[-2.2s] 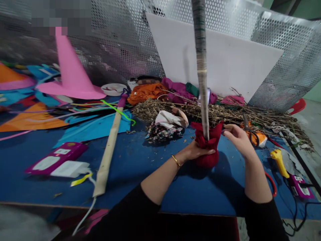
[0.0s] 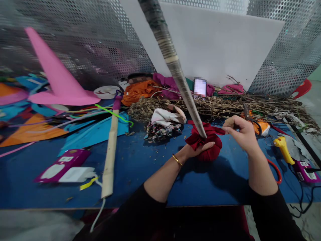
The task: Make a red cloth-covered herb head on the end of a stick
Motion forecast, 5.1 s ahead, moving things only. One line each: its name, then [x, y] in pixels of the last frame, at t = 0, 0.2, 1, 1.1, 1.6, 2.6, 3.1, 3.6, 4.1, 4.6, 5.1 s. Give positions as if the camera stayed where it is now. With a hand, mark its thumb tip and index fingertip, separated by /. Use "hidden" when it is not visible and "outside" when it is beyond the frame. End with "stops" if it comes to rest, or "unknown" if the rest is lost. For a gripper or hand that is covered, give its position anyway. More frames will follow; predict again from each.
red cloth-covered herb ball: [207, 143] [206, 143] [203, 141] [203, 139] [197, 132] [200, 133] [210, 132] [205, 133] [208, 137] [214, 133] [213, 133]
long paper-wrapped stick: [176, 69] [171, 68] [140, 70] [116, 68] [116, 63] [175, 58] [264, 54] [257, 57] [257, 83] [271, 110] [271, 102]
left hand: [213, 144]/[215, 140] [213, 143]/[217, 138] [211, 138]/[212, 134] [209, 135]/[211, 134] [204, 132]/[204, 125] [211, 132]/[211, 127] [211, 145]/[213, 132] [201, 135]/[203, 131] [200, 137]/[204, 137] [204, 124]/[211, 124] [205, 127]/[211, 129]
right hand: [220, 130]/[221, 133] [219, 137]/[222, 136] [209, 134]/[208, 134] [215, 125]/[216, 121] [196, 151]/[198, 129] [201, 139]/[199, 132] [207, 135]/[207, 130] [201, 135]/[203, 129] [201, 136]/[201, 131] [208, 133]/[210, 122] [209, 132]/[211, 126]

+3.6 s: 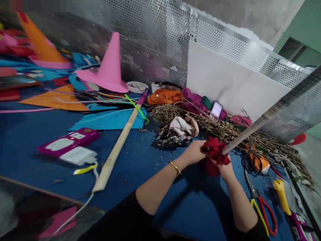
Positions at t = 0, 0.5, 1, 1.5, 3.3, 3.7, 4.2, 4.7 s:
red cloth-covered herb ball: [215, 155] [216, 159] [223, 157] [222, 157] hidden [214, 160] [209, 169] [208, 168]
long paper-wrapped stick: [273, 110] [270, 128] [279, 153] [279, 146] hidden [272, 120] [270, 90] [253, 97]
left hand: [211, 155]/[213, 152] [209, 157]/[212, 158] [218, 146]/[221, 147] [219, 149]/[220, 152] unknown
right hand: [211, 156]/[212, 150] [210, 156]/[210, 151] [217, 156]/[220, 146] [219, 155]/[221, 149] unknown

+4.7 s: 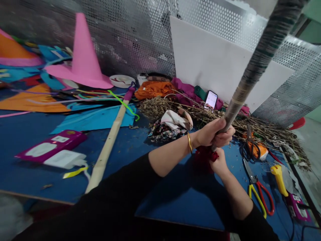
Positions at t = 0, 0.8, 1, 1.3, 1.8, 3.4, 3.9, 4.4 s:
red cloth-covered herb ball: [205, 159] [214, 153] [213, 156] [214, 155] [208, 153] [219, 154] [231, 151] [227, 153]
long paper-wrapped stick: [248, 80] [278, 124] [272, 134] [272, 119] [263, 87] [279, 132] [287, 143] [286, 136]
left hand: [227, 113]/[219, 137] [210, 138]/[217, 144] unknown
right hand: [208, 155]/[207, 155] [216, 144]/[217, 147] [214, 147]/[217, 150] unknown

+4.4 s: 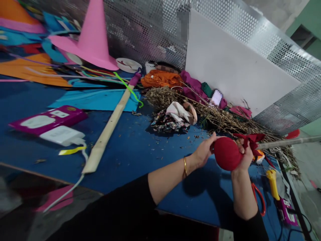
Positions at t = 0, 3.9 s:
red cloth-covered herb ball: [230, 152] [209, 148]
long paper-wrapped stick: [289, 142] [191, 53]
left hand: [218, 134]/[227, 139] [220, 144]/[218, 143]
right hand: [248, 139]/[242, 147] [224, 143]/[222, 138]

